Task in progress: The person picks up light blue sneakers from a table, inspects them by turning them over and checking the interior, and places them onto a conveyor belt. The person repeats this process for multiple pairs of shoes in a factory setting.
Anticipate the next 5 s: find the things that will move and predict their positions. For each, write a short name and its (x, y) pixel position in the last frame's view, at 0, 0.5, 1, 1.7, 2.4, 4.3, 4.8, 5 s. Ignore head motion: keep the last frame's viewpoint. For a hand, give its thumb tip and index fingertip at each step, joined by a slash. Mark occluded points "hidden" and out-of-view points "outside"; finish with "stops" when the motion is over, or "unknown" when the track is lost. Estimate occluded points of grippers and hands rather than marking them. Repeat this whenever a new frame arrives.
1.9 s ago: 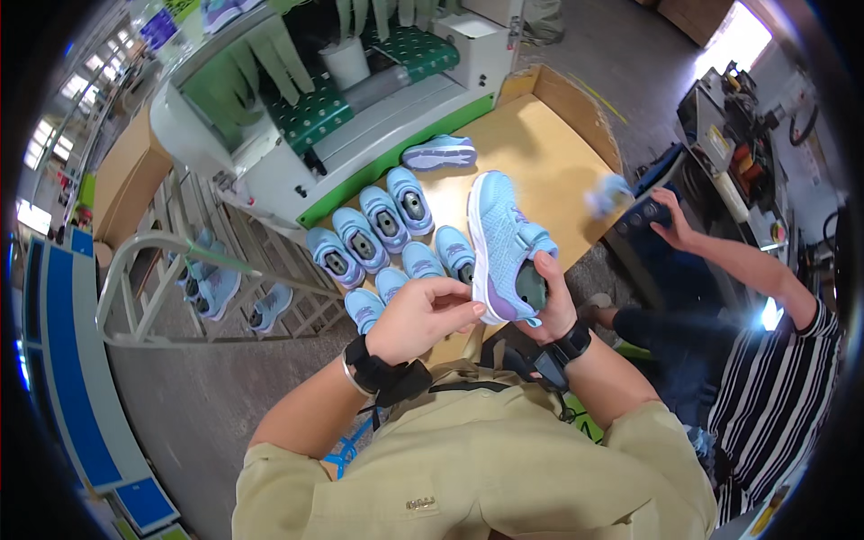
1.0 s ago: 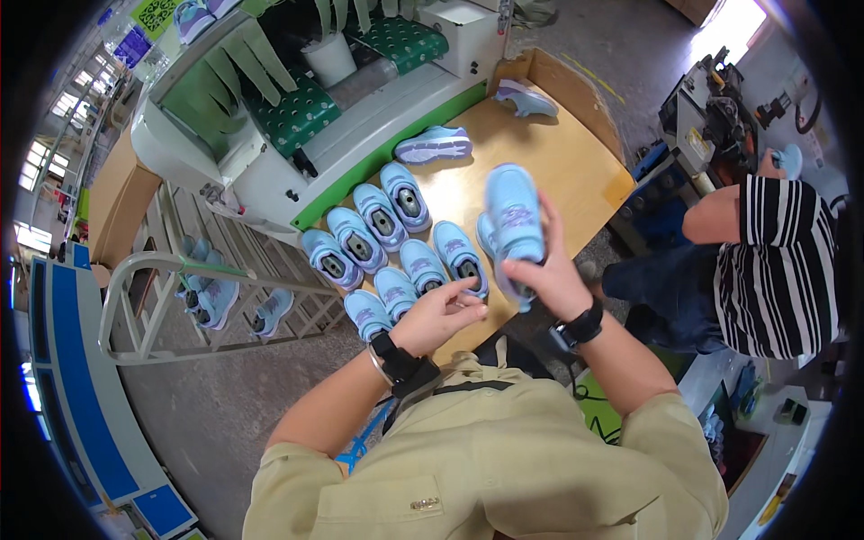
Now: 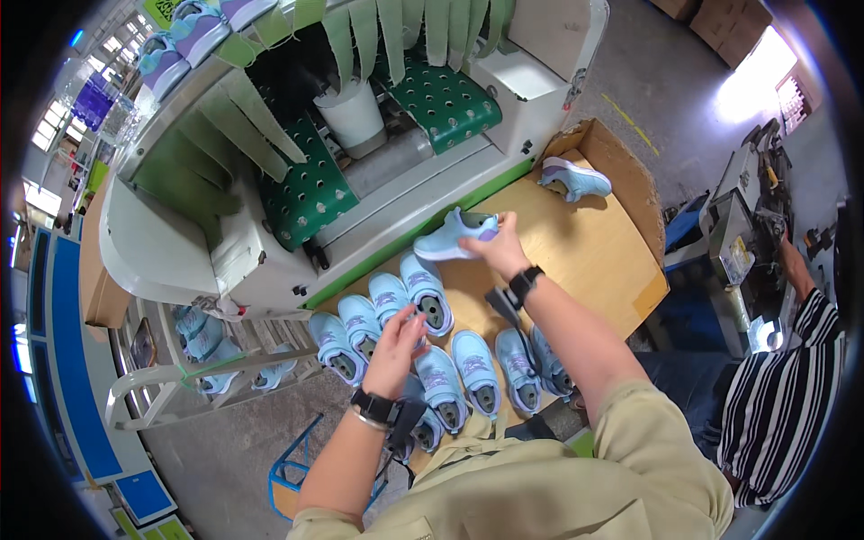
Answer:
light blue sneaker: (552, 364) (552, 364) (565, 345) (403, 90) (403, 90) hidden hidden hidden
light blue sneaker: (455, 236) (402, 328) (294, 172) (257, 178) (257, 178) (257, 178) hidden hidden
light blue sneaker: (575, 178) (575, 178) (575, 178) (575, 178) (575, 178) (524, 315) (515, 365) (515, 365)
light blue sneaker: hidden hidden (514, 255) (493, 255) (346, 276) (254, 173) stops
light blue sneaker: (517, 370) (517, 370) (517, 370) (517, 370) (515, 368) (381, 79) stops
left hand: (415, 319)/(420, 313) (380, 317)/(403, 271) (324, 167)/(268, 163) (433, 362)/(398, 309) (357, 272)/(310, 234) (399, 351)/(370, 313) (401, 355)/(374, 317) (401, 360)/(375, 322)
right hand: (462, 241)/(492, 216) (569, 356)/(588, 327) (572, 364)/(594, 326) (493, 255)/(513, 213) (512, 390)/(531, 353) (534, 348)/(555, 326) (507, 255)/(528, 227) (470, 212)/(507, 186)

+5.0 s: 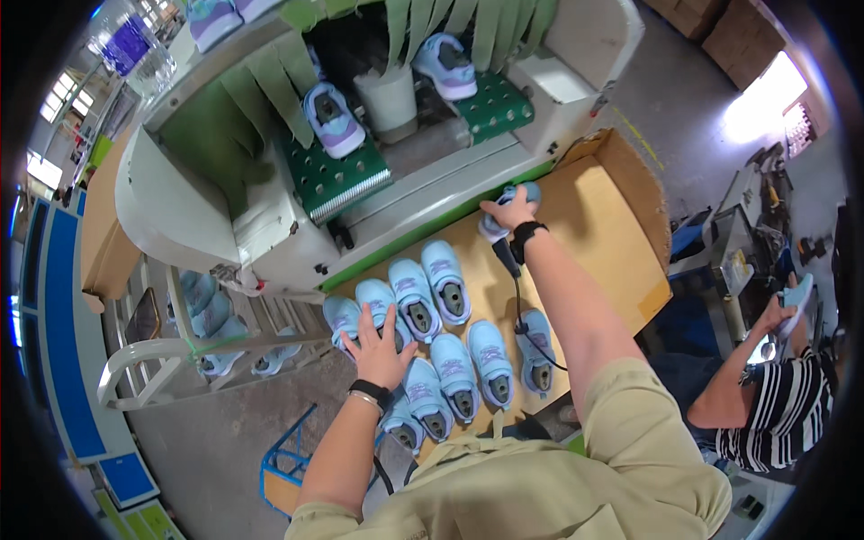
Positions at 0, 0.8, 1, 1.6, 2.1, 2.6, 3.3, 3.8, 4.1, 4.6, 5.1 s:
light blue sneaker: (509, 211) (555, 339) (553, 338) (552, 336) (554, 351) (554, 351) (552, 347) (477, 79) (453, 76) stops
light blue sneaker: hidden hidden hidden (635, 242) (635, 242) (478, 232) (343, 160) (319, 147) stops
left hand: (414, 348)/(390, 308) (410, 336)/(386, 295) stops
right hand: (486, 208)/(521, 186) (545, 361)/(559, 325) (539, 353)/(557, 321) (532, 349)/(548, 321) (544, 319)/(548, 297) (482, 245)/(479, 210) (545, 370)/(569, 338) (493, 112)/(510, 74) (487, 200)/(484, 151) (502, 389)/(517, 348) (527, 352)/(542, 320)

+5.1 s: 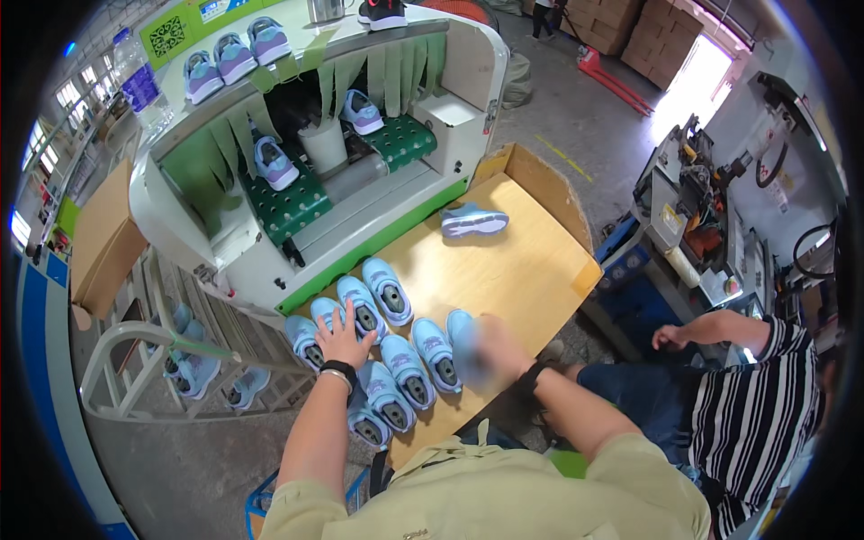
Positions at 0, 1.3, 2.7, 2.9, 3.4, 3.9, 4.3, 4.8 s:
light blue sneaker: (474, 220) (505, 323) (498, 341) (498, 342) (497, 336) (493, 264) (370, 113) (363, 107)
light blue sneaker: hidden (471, 275) (471, 275) (471, 275) (471, 275) (440, 245) (269, 175) (269, 160)
left hand: (375, 337)/(348, 301) (371, 334)/(345, 299) (373, 331)/(347, 295) (373, 332)/(347, 295) (415, 313)/(388, 270) (439, 263)/(420, 234) (293, 191)/(257, 180) (369, 345)/(345, 315)
right hand: (475, 347)/(484, 317) (505, 338)/(514, 309) (491, 343)/(504, 321) (492, 344)/(505, 322) (491, 355)/(506, 327) (500, 298)/(521, 267) (386, 148)/(398, 109) (460, 373)/(456, 346)

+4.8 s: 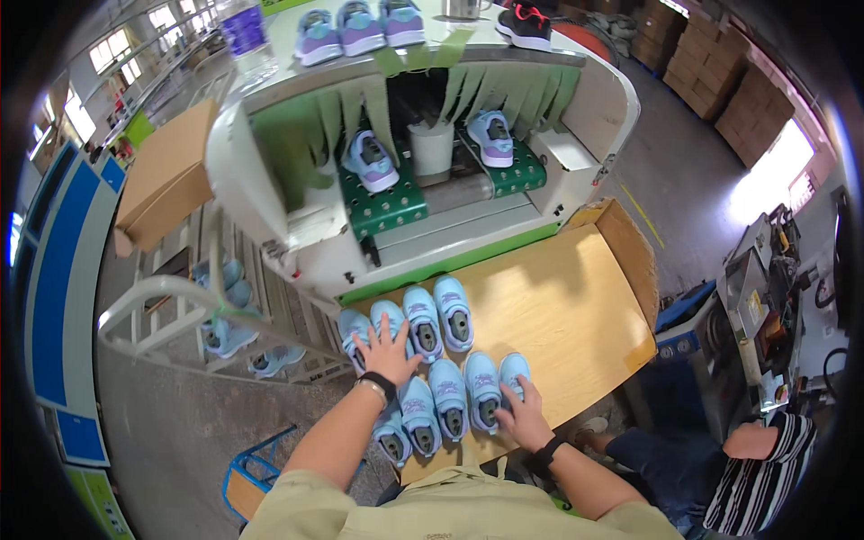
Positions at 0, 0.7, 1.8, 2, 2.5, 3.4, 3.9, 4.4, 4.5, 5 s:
light blue sneaker: hidden (668, 382) (575, 272) (575, 268) (549, 376) (545, 384) (545, 384) (545, 384) (545, 384) (543, 375)
light blue sneaker: hidden hidden (792, 332) (792, 332) (792, 332) (792, 332) (792, 332) (509, 308) (495, 326) (385, 174)
left hand: (419, 360)/(403, 323) (415, 349)/(403, 317) (407, 366)/(393, 330) (405, 369)/(392, 334) (407, 358)/(395, 324) (404, 345)/(393, 313) (407, 357)/(397, 327) (459, 351)/(444, 289) (491, 356)/(487, 293) (398, 186)/(361, 159)
right hand: (497, 413)/(503, 386) (503, 396)/(502, 379) (575, 278)/(572, 294) (571, 266)/(578, 283) (533, 402)/(558, 378) (533, 449)/(543, 425) (569, 360)/(584, 336) (521, 331)/(513, 303) (508, 347)/(495, 314) (537, 403)/(563, 375)

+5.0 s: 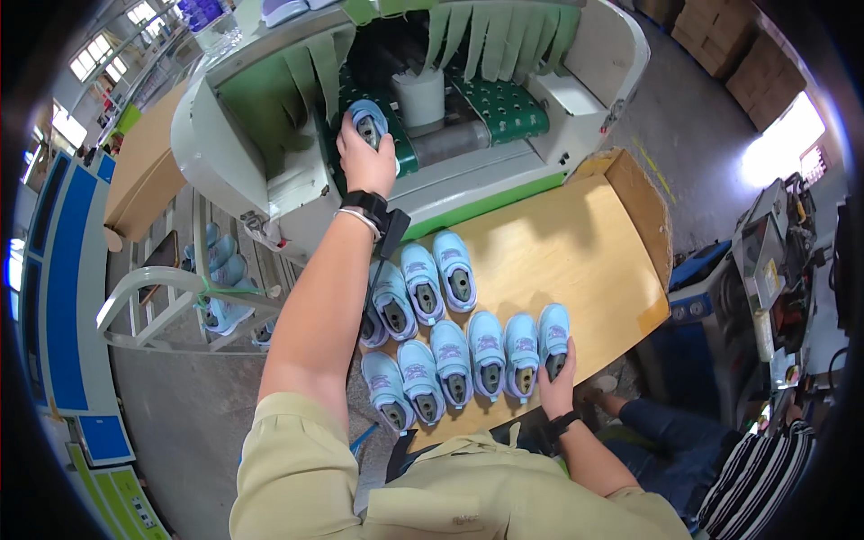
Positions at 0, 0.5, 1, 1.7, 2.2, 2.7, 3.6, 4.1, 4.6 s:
light blue sneaker: (521, 356) (521, 356) (521, 356) (521, 356) (521, 356) (521, 356) (557, 200) (485, 75) (485, 75)
light blue sneaker: (553, 339) (514, 80) (476, 71) (476, 71) (476, 71) (476, 71) hidden hidden hidden
light blue sneaker: hidden hidden hidden (590, 258) (590, 258) (517, 248) (379, 111) stops
left hand: (391, 139)/(349, 113) (437, 322)/(423, 280) (437, 322)/(424, 278) (430, 312)/(417, 266) (430, 320)/(417, 273) (451, 321)/(455, 259) (429, 257)/(392, 219) (419, 323)/(402, 287) (417, 311)/(402, 273)
right hand: (547, 368)/(574, 339) (529, 113)/(548, 77) (549, 323)/(551, 288) (517, 406)/(542, 366) (548, 316)/(564, 302) (534, 261)/(542, 247) (557, 230)/(590, 193) (514, 247)/(517, 209) (508, 412)/(530, 370)

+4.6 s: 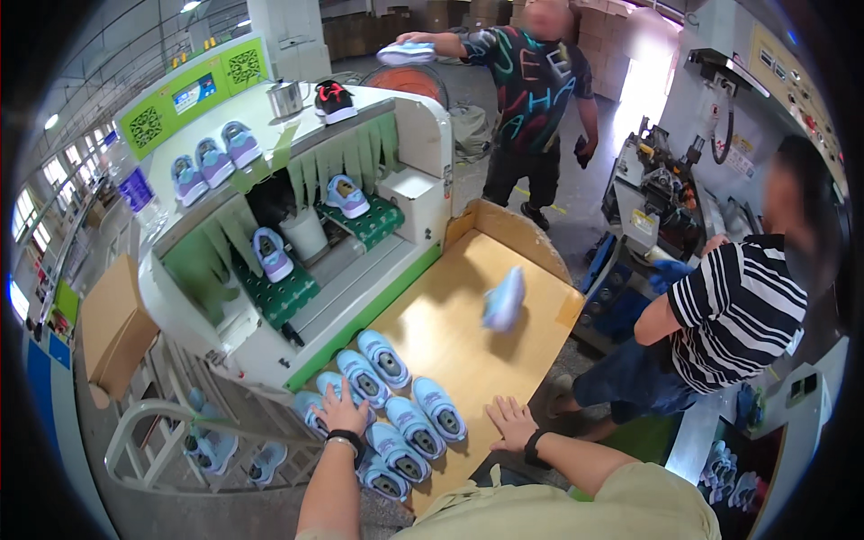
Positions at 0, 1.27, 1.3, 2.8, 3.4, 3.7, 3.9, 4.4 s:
light blue sneaker: (504, 300) (438, 330) (439, 332) (267, 269) (252, 260) stops
light blue sneaker: (439, 408) (439, 408) (439, 408) (444, 365) (341, 208) (319, 201) stops
light blue sneaker: (406, 54) (406, 54) (406, 54) (406, 54) (406, 54) (406, 54) (406, 54) (257, 113)
right hand: (491, 450)/(488, 408) (456, 349)/(451, 317) (457, 350)/(452, 318) (462, 374)/(467, 341) (359, 238)/(350, 205) (357, 164)/(359, 151) (312, 112)/(324, 85) (308, 125)/(321, 98)

